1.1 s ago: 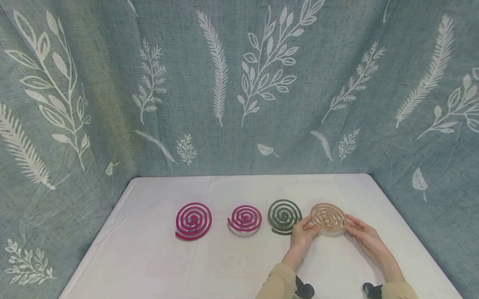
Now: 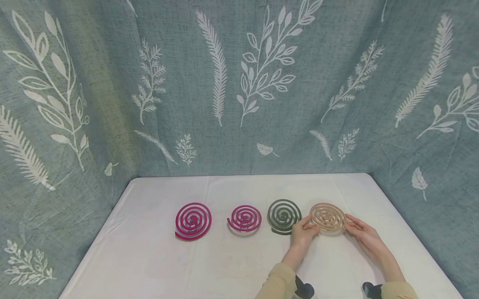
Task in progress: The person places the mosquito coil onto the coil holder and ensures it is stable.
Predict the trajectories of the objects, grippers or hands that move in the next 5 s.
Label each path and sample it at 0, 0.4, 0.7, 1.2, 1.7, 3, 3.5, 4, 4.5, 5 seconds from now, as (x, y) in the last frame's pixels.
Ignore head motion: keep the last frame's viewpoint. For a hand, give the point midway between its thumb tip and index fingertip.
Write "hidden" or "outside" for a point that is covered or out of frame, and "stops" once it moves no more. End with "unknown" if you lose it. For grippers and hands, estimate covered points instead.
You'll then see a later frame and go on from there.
left hand: (303, 218) (303, 218) (304, 218) (304, 217) (305, 218) (304, 218) (304, 218) (304, 219) (303, 222) (308, 241)

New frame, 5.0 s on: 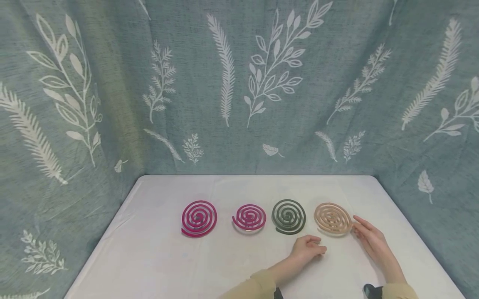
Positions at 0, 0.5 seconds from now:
left hand: (312, 241) (286, 257)

